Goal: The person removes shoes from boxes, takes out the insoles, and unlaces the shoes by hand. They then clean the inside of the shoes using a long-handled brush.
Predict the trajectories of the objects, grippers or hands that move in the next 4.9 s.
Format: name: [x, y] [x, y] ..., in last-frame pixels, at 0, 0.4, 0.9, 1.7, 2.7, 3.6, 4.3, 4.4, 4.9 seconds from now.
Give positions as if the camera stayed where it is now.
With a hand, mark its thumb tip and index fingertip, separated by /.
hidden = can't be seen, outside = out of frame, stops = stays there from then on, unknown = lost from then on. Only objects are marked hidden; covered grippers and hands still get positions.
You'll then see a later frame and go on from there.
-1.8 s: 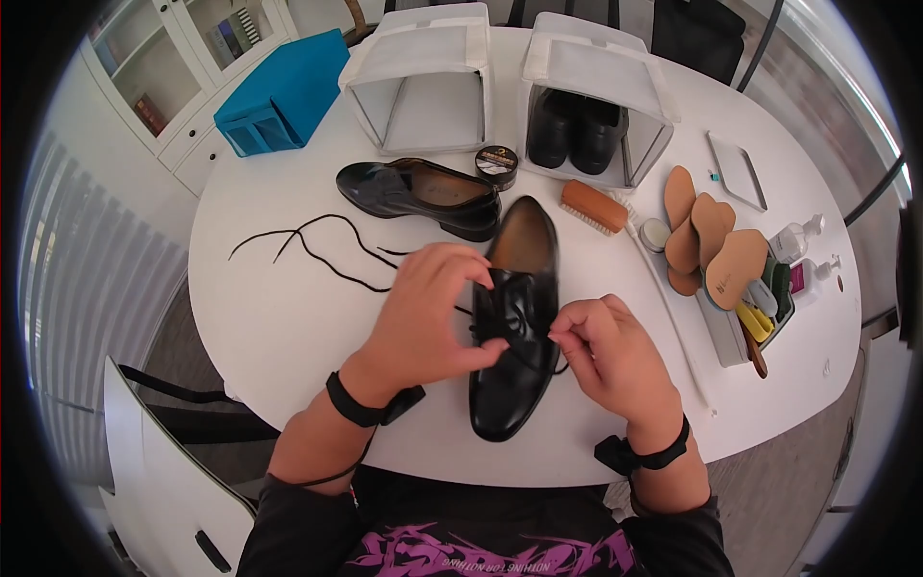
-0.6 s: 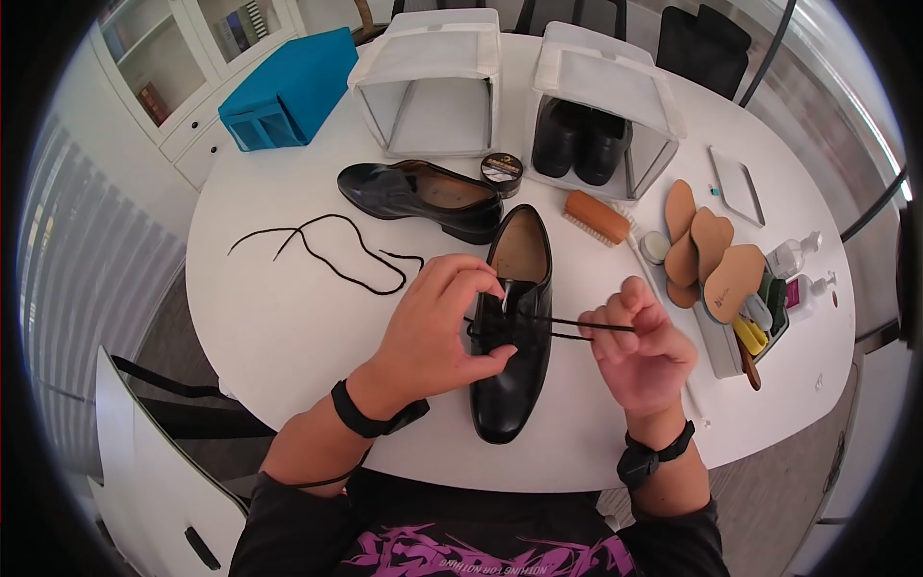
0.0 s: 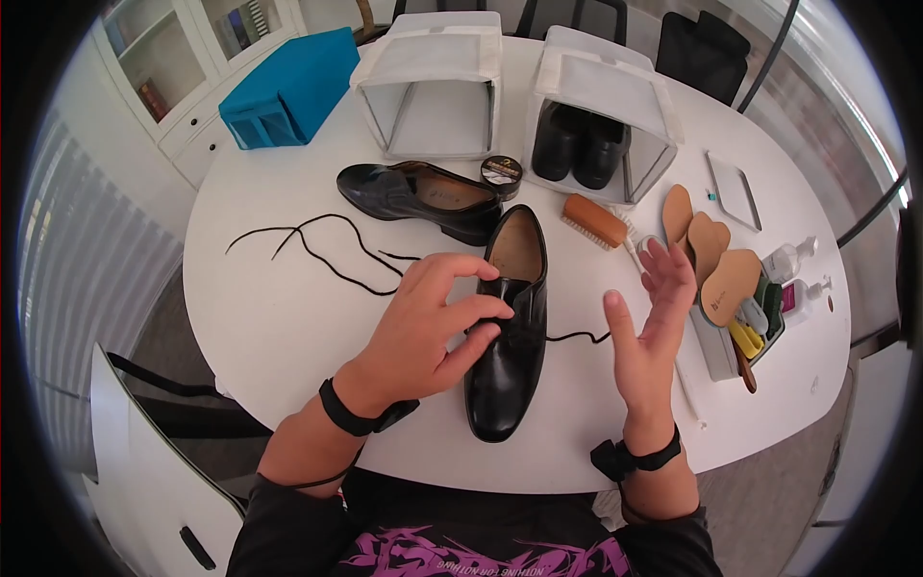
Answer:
black leather dress shoe: [509, 323] [505, 324] [506, 326] [496, 349] [539, 324] stops
black shoelace: [555, 339] [532, 329] [503, 316] [524, 341] [453, 303] [451, 263] [535, 330] [534, 338] [535, 347]
left hand: [488, 334]/[503, 308] [484, 341]/[502, 319] [493, 332]/[491, 319] [489, 353]/[488, 357] [430, 287]/[407, 289] [512, 346]/[500, 340] [512, 351]/[527, 331] [510, 351]/[525, 333] [516, 353]/[549, 301]
right hand: [604, 296]/[663, 247] [541, 329]/[518, 290] [531, 321]/[524, 292] [531, 348]/[534, 336] [580, 326]/[585, 314] [564, 324]/[569, 308] [553, 337]/[558, 318] [550, 345]/[552, 330] [546, 351]/[550, 339]

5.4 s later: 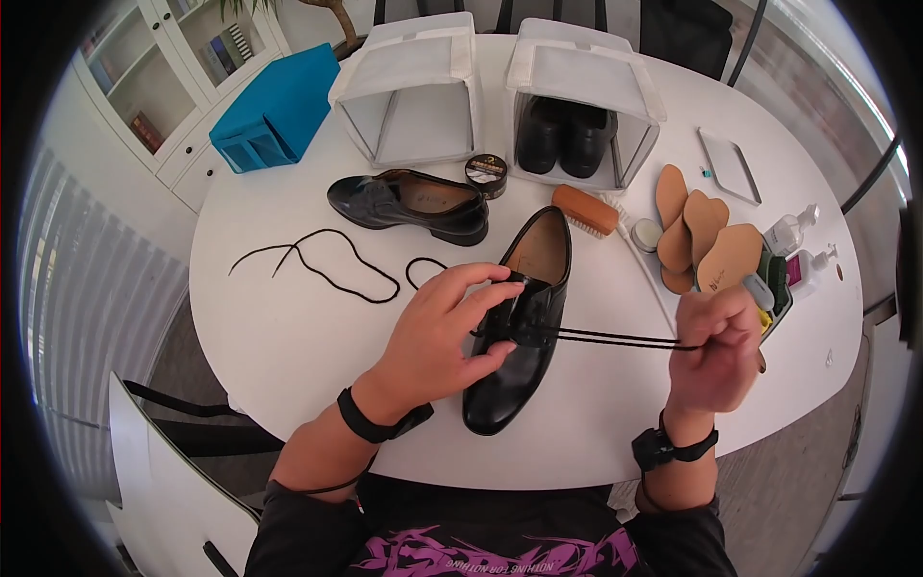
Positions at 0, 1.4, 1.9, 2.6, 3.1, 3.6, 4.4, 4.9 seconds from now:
black leather dress shoe: [524, 320] [500, 315] [503, 321] [492, 318] [502, 329] [504, 331] [509, 345] [509, 331]
black shoelace: [617, 339] [616, 261] [571, 274] [561, 289] [572, 379] [702, 387] [640, 388] [494, 375]
left hand: [502, 345]/[520, 290] [466, 354]/[486, 343] [470, 326]/[483, 302] [452, 297]/[459, 242] [483, 326]/[488, 314] [484, 323]/[488, 314] [499, 335]/[500, 322] [498, 335]/[503, 315]
right hand: [752, 336]/[704, 332] [668, 281]/[713, 233] [589, 294]/[598, 259] [498, 346]/[500, 334] [599, 402]/[662, 390] [858, 385]/[862, 379] [702, 398]/[747, 387] [484, 399]/[507, 395]

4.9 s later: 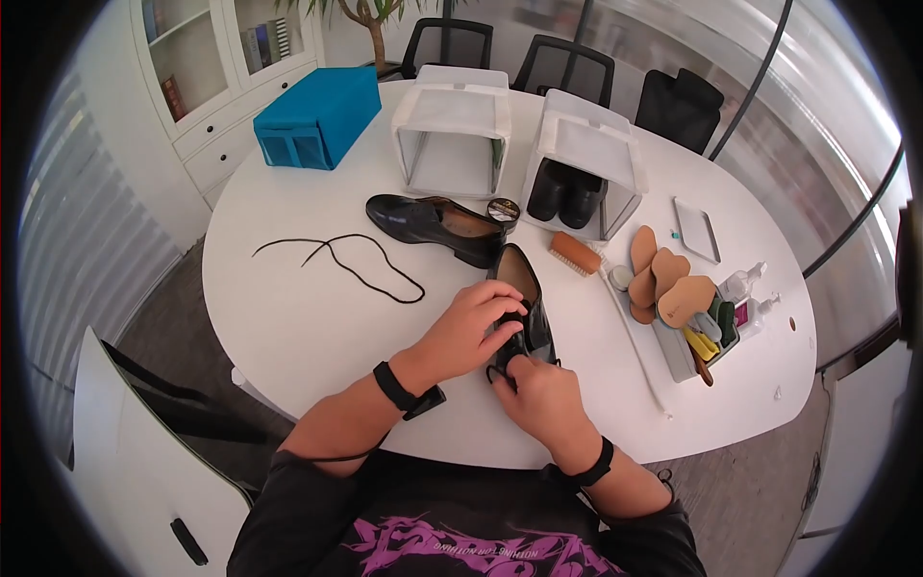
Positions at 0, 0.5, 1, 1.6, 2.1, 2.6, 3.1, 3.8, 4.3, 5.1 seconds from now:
black leather dress shoe: [525, 326] [521, 337] [505, 359] [480, 366] [489, 365] [501, 363] [493, 362] [487, 354] stops
black shoelace: [493, 374] [607, 287] [628, 243] [546, 295] [546, 295] [546, 295] [546, 295] [546, 295] [557, 284] [551, 291]
left hand: [515, 329]/[520, 315] [510, 330]/[507, 321] [481, 334]/[489, 327] [455, 378]/[458, 347] [467, 405]/[465, 363] [492, 368]/[490, 349] [485, 322]/[466, 323] [469, 287]/[474, 287] [447, 282]/[447, 289] [405, 296]/[404, 268]
right hand: [497, 381]/[515, 379] [675, 247]/[666, 245] [653, 193]/[644, 198] [565, 325]/[579, 284] [499, 399]/[531, 365] [533, 369]/[529, 345] [527, 369]/[543, 364] [565, 315]/[570, 305] [576, 297]/[583, 288] [561, 309]/[561, 302]

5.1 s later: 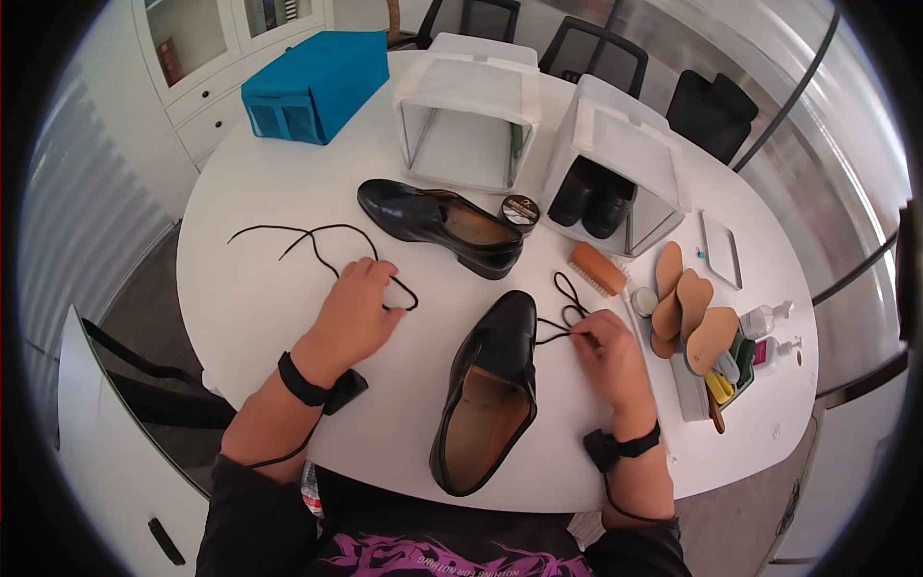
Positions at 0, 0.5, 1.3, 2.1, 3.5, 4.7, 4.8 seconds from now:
black leather dress shoe: [487, 389] [487, 389] [527, 403] [416, 265] stops
black leather dress shoe: [440, 225] [440, 225] [450, 237] [515, 351] [521, 350] [524, 371] [524, 369]
black shoelace: [567, 312] [597, 317] [600, 346] stops
pair of tan insoles: [710, 338] [710, 338] [710, 338] [710, 338] [753, 309] [627, 328] [628, 298]
left hand: [395, 309]/[395, 276] [393, 289]/[400, 259] [462, 302]/[474, 270] [494, 437]/[524, 377] [514, 389]/[540, 359] [495, 394]/[521, 356] [486, 380]/[509, 353]
right hand: [577, 338]/[578, 330] [563, 344]/[566, 312] [574, 409]/[580, 402] [443, 221]/[459, 216] [750, 351]/[771, 346] [624, 396]/[666, 363] [617, 361]/[659, 335]

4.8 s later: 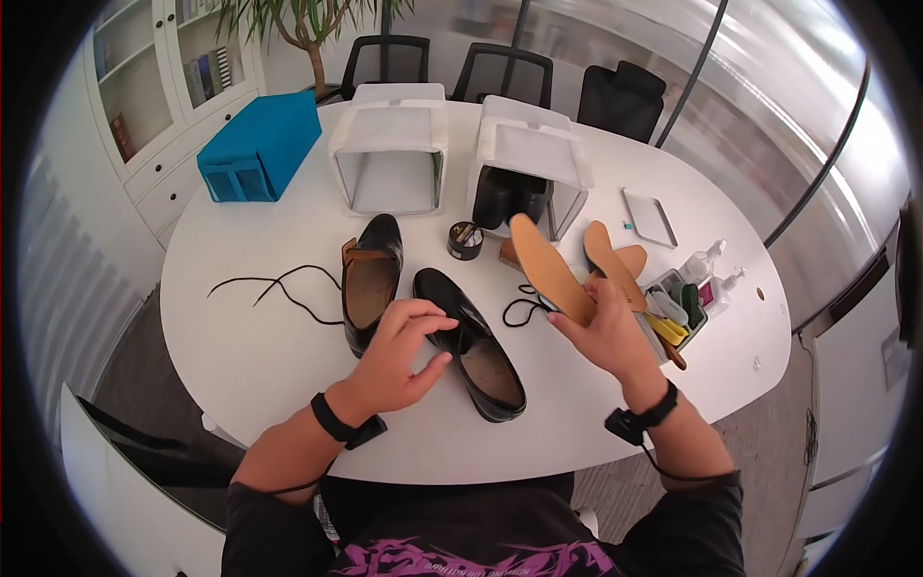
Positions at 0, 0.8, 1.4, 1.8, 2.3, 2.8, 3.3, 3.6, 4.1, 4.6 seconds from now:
pair of tan insoles: [551, 271] [527, 297] stops
long-handled white brush: [593, 331] [592, 335] [636, 324] [629, 401] [500, 368] [498, 381] [542, 368] [602, 407] [561, 422] [596, 376]
left hand: [441, 356]/[451, 325] [434, 347]/[447, 323] [463, 361]/[477, 340] [455, 331]/[466, 320] [452, 326]/[462, 315] [446, 328]/[455, 317] stops
right hand: [553, 322]/[587, 295] [617, 392]/[629, 381] [713, 419]/[708, 414] [768, 455]/[754, 457] [551, 436]/[541, 426] [538, 442]/[517, 434] [635, 361]/[587, 425] [730, 402]/[668, 428] [573, 476]/[595, 480] [681, 357]/[664, 393]

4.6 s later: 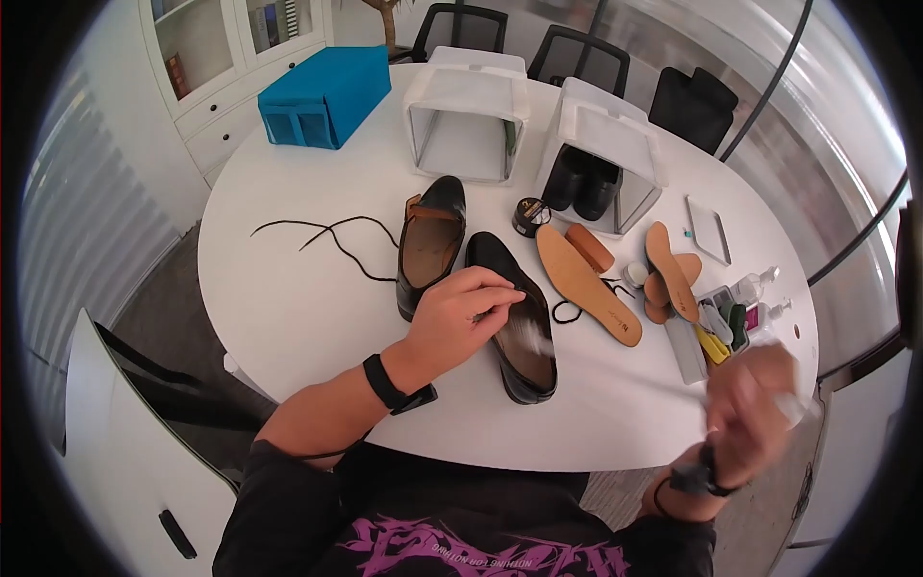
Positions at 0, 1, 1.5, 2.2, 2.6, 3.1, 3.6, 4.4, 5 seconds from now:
long-handled white brush: [646, 378] [655, 414] [654, 415] [589, 338] [605, 405] [606, 380] [626, 374] [606, 374] [621, 360]
right hand: [749, 370]/[722, 406] [719, 428]/[705, 472] [818, 444]/[721, 457] [677, 327]/[630, 374] [664, 453]/[643, 465] [673, 394]/[641, 421] [722, 391]/[664, 416] [674, 391]/[646, 422] [719, 395]/[671, 408]

